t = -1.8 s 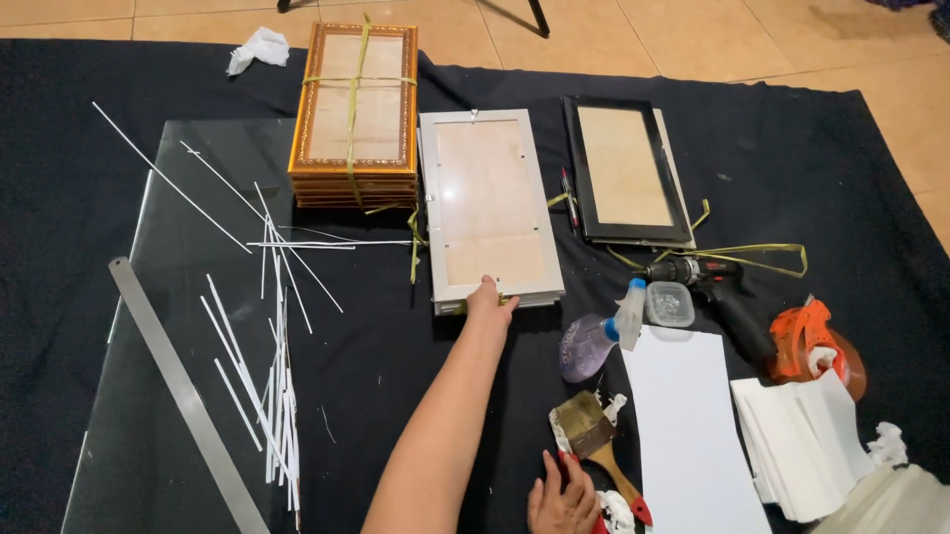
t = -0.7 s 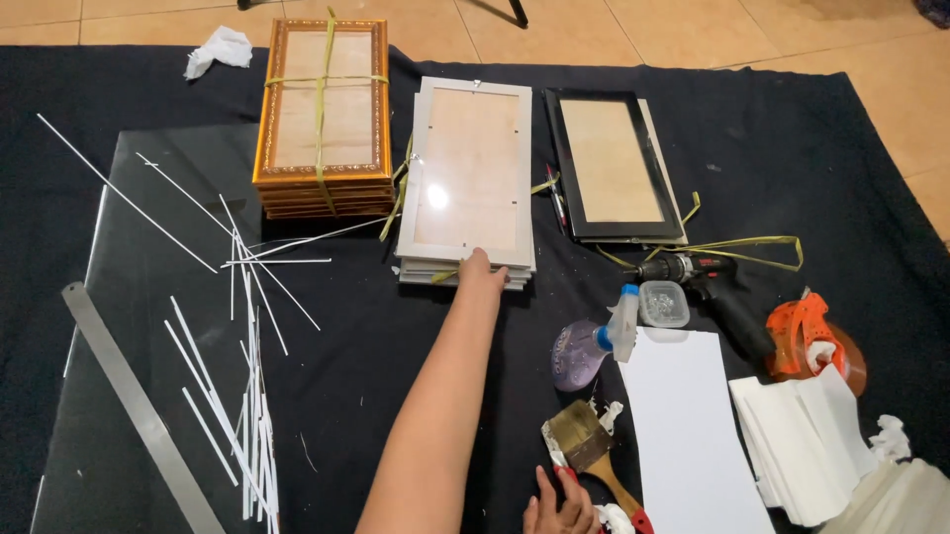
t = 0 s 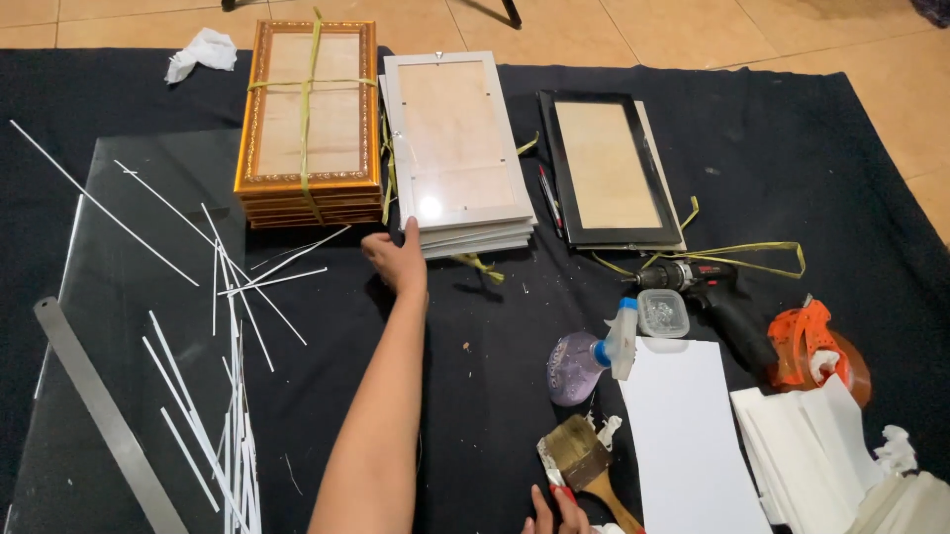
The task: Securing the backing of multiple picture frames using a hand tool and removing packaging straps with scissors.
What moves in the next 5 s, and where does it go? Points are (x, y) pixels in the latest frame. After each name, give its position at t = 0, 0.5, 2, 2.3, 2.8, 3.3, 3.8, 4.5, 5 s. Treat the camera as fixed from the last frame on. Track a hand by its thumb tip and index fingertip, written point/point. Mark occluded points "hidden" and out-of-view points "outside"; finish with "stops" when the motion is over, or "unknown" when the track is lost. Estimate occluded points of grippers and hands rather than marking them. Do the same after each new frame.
white picture frame with wooden backing: (454, 139) (460, 166) (425, 458) (425, 458) (425, 458) (420, 455) (419, 453) (415, 451) (409, 455)
red utility knife: (560, 484) (560, 484) (560, 484) (585, 500) (571, 443) (495, 354) (490, 357) (484, 357) (477, 336)
left hand: (407, 219)/(388, 241) (420, 244)/(406, 249) outside outside outside outside outside outside outside
right hand: (533, 512)/(536, 486) (539, 511)/(540, 484) (538, 521)/(544, 494) (551, 525)/(549, 494) (571, 507)/(572, 488) (477, 375)/(478, 376) (472, 357)/(467, 383) (462, 367)/(460, 393) (450, 359)/(470, 336)

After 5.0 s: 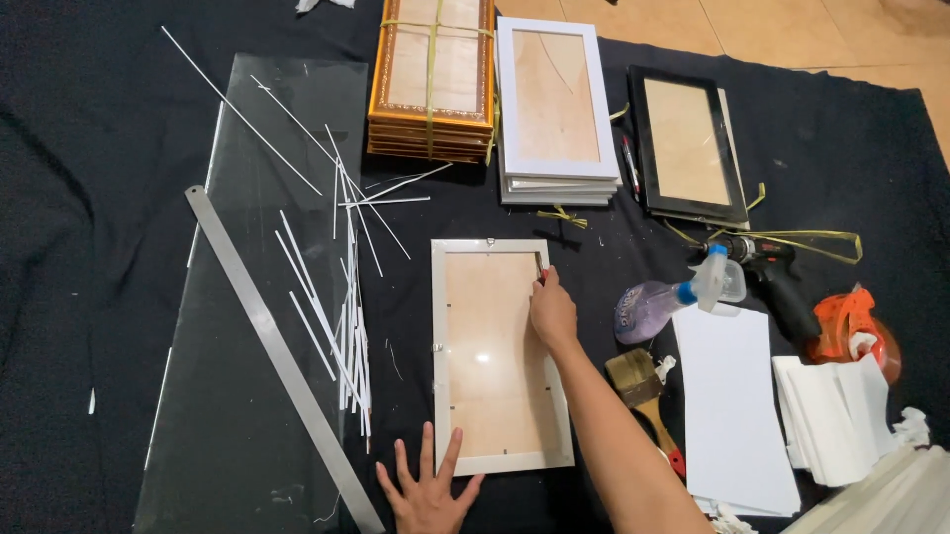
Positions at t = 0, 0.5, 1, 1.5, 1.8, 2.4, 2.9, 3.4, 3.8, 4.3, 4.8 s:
right hand: (539, 282)/(554, 268) (536, 287)/(555, 265) (535, 287)/(554, 265) (535, 286)/(553, 265) (535, 288)/(554, 265) (535, 288)/(553, 265) (536, 287)/(552, 270) (544, 294)/(554, 285) (541, 288)/(548, 279) (541, 290)/(549, 284) (546, 295)/(549, 288)

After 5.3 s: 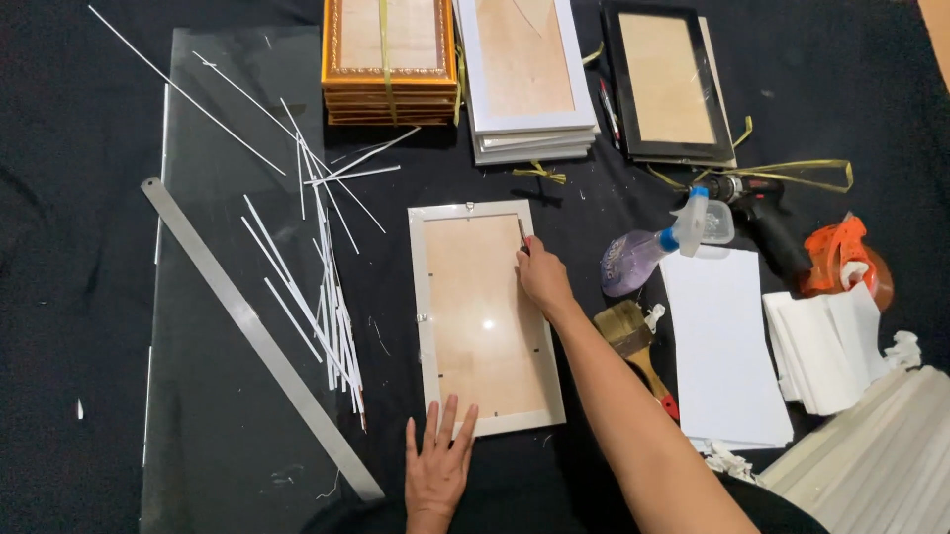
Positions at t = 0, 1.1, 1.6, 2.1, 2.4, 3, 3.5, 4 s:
red utility knife: (525, 245) (527, 241) (518, 247) (519, 256) (521, 269) (520, 244) stops
right hand: (523, 252)/(528, 242) (523, 251)/(532, 240) (517, 257)/(526, 244) (518, 267)/(526, 259) (520, 281)/(528, 270) (517, 253)/(523, 243) (516, 252)/(526, 243) (520, 262)/(526, 253)

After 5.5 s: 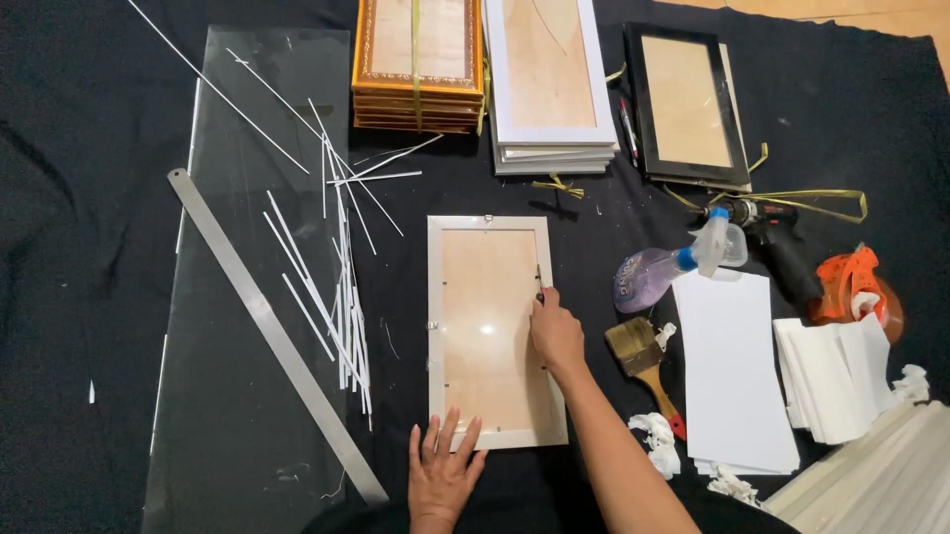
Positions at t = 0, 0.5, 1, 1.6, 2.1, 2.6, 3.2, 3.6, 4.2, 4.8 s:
red utility knife: (540, 292) (545, 283) (534, 252) (533, 258) (535, 280) (535, 293) (529, 254) (527, 251) (531, 283) (534, 291)
right hand: (538, 303)/(544, 297) (540, 297)/(548, 286) (532, 262)/(543, 247) (531, 267)/(542, 252) (533, 292)/(542, 278) (534, 304)/(543, 291) (528, 264)/(536, 249) (525, 260)/(535, 245) (530, 293)/(540, 280) (532, 302)/(541, 287)

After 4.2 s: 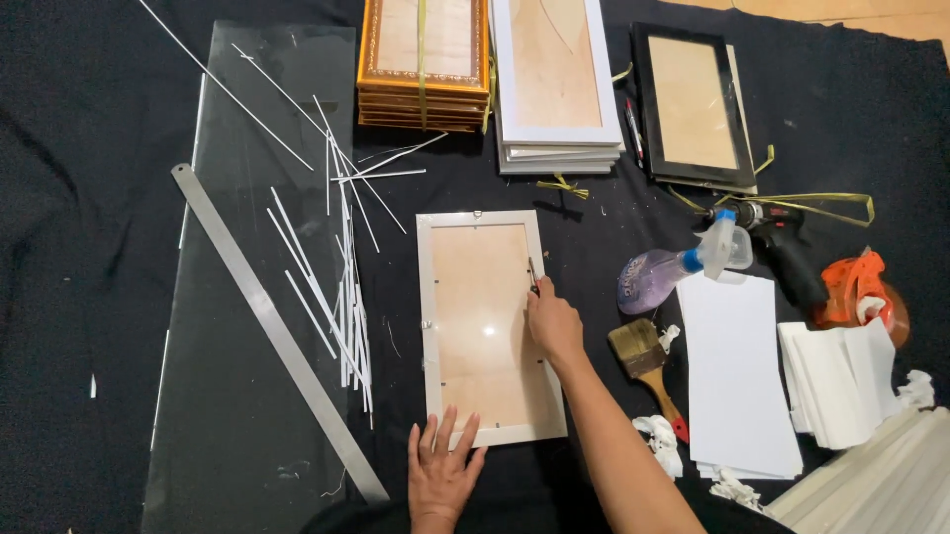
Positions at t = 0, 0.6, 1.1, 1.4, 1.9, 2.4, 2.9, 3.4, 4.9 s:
red utility knife: (534, 283) (537, 291) (536, 291) (537, 296) (539, 316) (539, 296) (537, 303) (540, 333) (553, 340)
right hand: (533, 294)/(543, 281) (535, 303)/(545, 287) (535, 303)/(545, 285) (536, 309)/(546, 293) (536, 331)/(545, 314) (537, 309)/(546, 291) (536, 318)/(545, 302) (539, 347)/(548, 330) (550, 355)/(556, 349)

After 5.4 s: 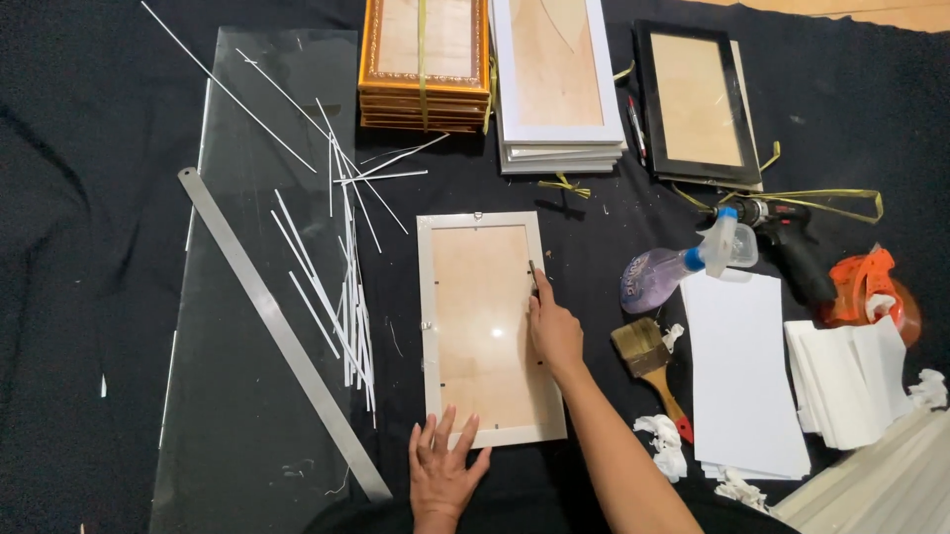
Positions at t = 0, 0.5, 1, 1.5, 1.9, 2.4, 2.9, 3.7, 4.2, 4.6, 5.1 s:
red utility knife: (534, 283) (532, 288) (539, 336) (543, 369) (546, 379) (550, 385) (549, 376) (548, 378) (547, 388) (549, 412) (553, 384)
right hand: (532, 301)/(540, 272) (532, 304)/(538, 277) (538, 357)/(543, 327) (542, 389)/(548, 357) (543, 401)/(549, 368) (546, 407)/(554, 373) (543, 400)/(553, 366) (546, 404)/(552, 368) (544, 415)/(552, 378) (548, 438)/(553, 402) (551, 412)/(557, 375)

